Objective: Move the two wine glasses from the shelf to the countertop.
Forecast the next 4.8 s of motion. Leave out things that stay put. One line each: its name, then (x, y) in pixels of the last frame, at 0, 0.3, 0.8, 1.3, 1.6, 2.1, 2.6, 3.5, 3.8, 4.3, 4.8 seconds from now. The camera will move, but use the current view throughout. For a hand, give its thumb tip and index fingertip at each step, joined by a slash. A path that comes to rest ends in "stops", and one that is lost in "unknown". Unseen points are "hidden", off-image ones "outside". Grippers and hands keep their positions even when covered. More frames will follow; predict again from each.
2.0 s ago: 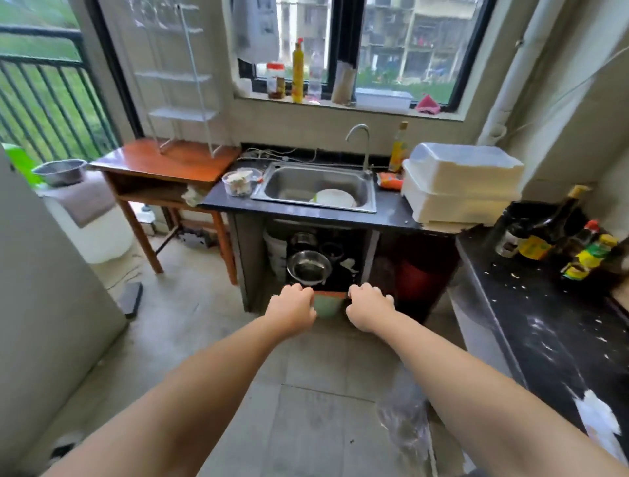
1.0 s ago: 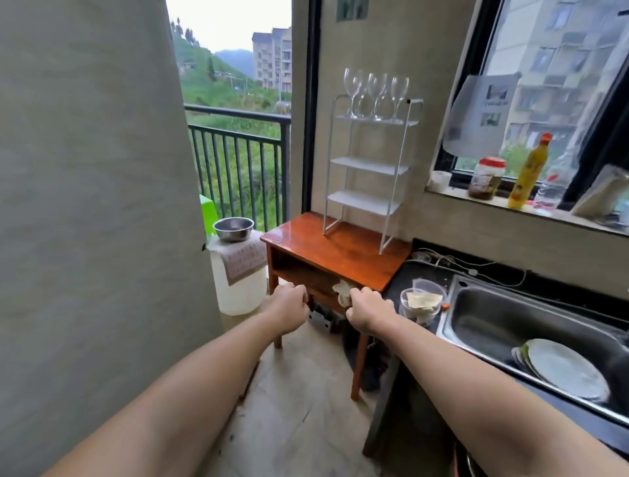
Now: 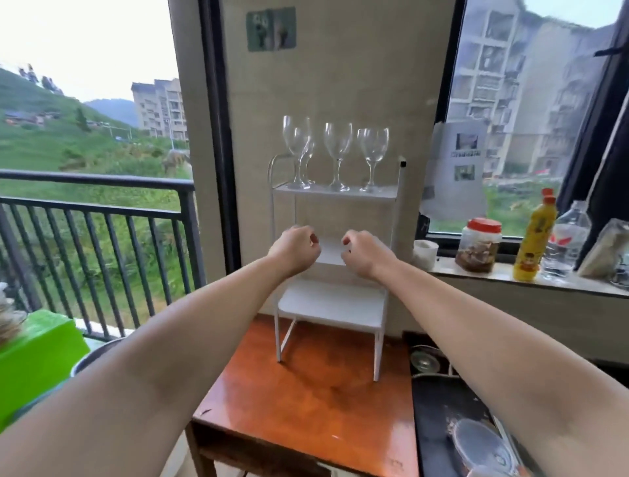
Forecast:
large clear wine glass: (338, 152) (338, 152) (338, 152) (340, 147) (320, 141) (291, 207) (343, 396) hidden hidden hidden hidden
small clear wine glass: (374, 155) (374, 155) (375, 155) (372, 147) (378, 141) (373, 214) (454, 452) hidden hidden hidden hidden
left hand: (312, 242)/(312, 247) (324, 193)/(325, 202) (340, 175)/(336, 184) (339, 166)/(342, 176) (326, 161)/(333, 173) (299, 227)/(306, 241) (347, 428)/(354, 450) unknown
right hand: (348, 248)/(344, 245) (362, 181)/(362, 180) (367, 175)/(366, 176) (368, 169)/(360, 171) (369, 160)/(360, 167) (361, 233)/(349, 240) (434, 469)/outside unknown

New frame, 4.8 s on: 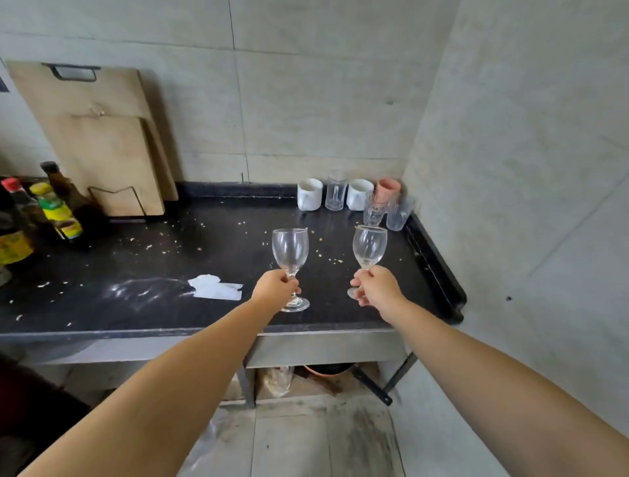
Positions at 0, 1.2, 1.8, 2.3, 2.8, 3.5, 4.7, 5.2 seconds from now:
large clear wine glass: (291, 263) (319, 207) stops
small clear wine glass: (367, 257) (345, 211) stops
left hand: (291, 281)/(297, 289) (321, 214)/(323, 219) (320, 216)/(319, 221) (305, 210)/(305, 202) (282, 213)/(278, 206) (155, 442)/(128, 436) unknown
right hand: (362, 274)/(355, 276) (339, 219)/(333, 220) (336, 222)/(335, 221) (337, 218)/(346, 218) (324, 213)/(314, 205) (208, 347)/(184, 346) unknown

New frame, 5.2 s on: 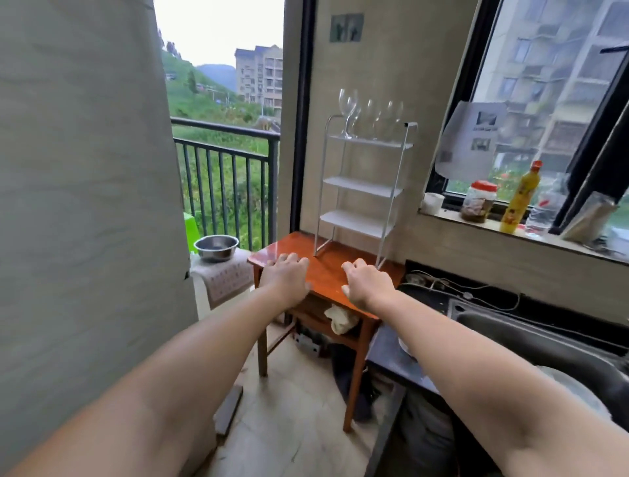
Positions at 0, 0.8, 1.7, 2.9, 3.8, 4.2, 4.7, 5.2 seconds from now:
large clear wine glass: (347, 110) (347, 110) (346, 108) (365, 233) outside hidden hidden hidden
small clear wine glass: (392, 118) (392, 118) (395, 120) (404, 241) hidden hidden hidden hidden
left hand: (310, 280)/(304, 265) (334, 150)/(333, 156) (347, 123)/(349, 125) (364, 251)/(360, 254) outside unknown
right hand: (344, 283)/(345, 267) (358, 151)/(365, 146) (389, 133)/(389, 129) (394, 256)/(389, 251) unknown

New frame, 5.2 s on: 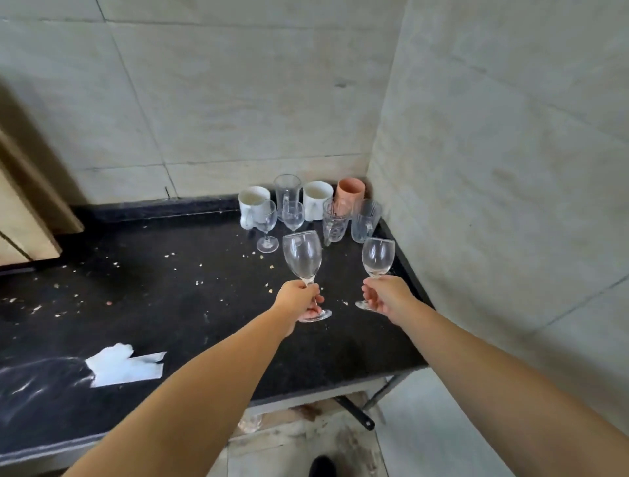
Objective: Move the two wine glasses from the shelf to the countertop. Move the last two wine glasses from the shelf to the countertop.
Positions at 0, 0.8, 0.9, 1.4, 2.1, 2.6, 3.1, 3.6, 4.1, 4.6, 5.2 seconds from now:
large clear wine glass: (305, 269) (347, 241) stops
small clear wine glass: (376, 267) (377, 242) stops
left hand: (315, 287)/(318, 293) (349, 256)/(354, 258) (351, 255)/(355, 255) (350, 258)/(347, 255) (274, 292)/(265, 281) outside unknown
right hand: (363, 284)/(364, 283) (367, 247)/(364, 247) (369, 249)/(365, 249) (371, 256)/(376, 246) (312, 294)/(313, 276) outside unknown

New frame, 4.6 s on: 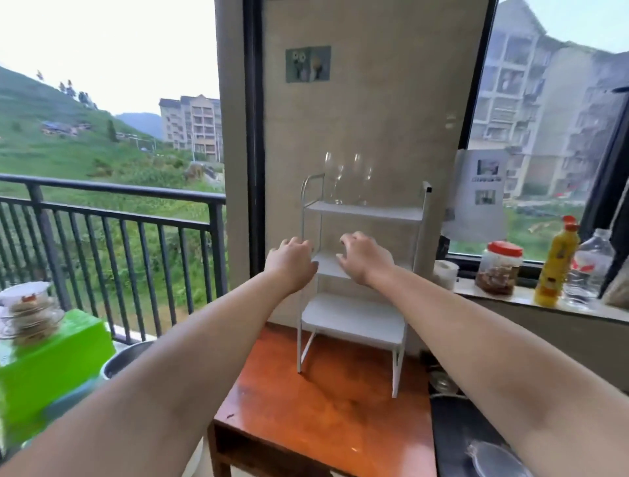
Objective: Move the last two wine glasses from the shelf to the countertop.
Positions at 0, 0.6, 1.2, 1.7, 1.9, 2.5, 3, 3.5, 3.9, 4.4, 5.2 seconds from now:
small clear wine glass: (334, 175) (333, 177) (333, 173) (324, 179) (326, 240) outside hidden hidden hidden hidden hidden
small clear wine glass: (363, 177) (363, 179) (370, 173) (382, 180) (391, 246) outside hidden hidden hidden hidden hidden
left hand: (314, 259)/(306, 250) (332, 193)/(330, 196) (334, 189)/(338, 190) (325, 199)/(329, 205) (325, 258)/(328, 267) outside unknown
right hand: (339, 252)/(344, 242) (360, 191)/(360, 193) (364, 186)/(358, 188) (373, 199)/(364, 203) (383, 263)/(373, 267) outside unknown

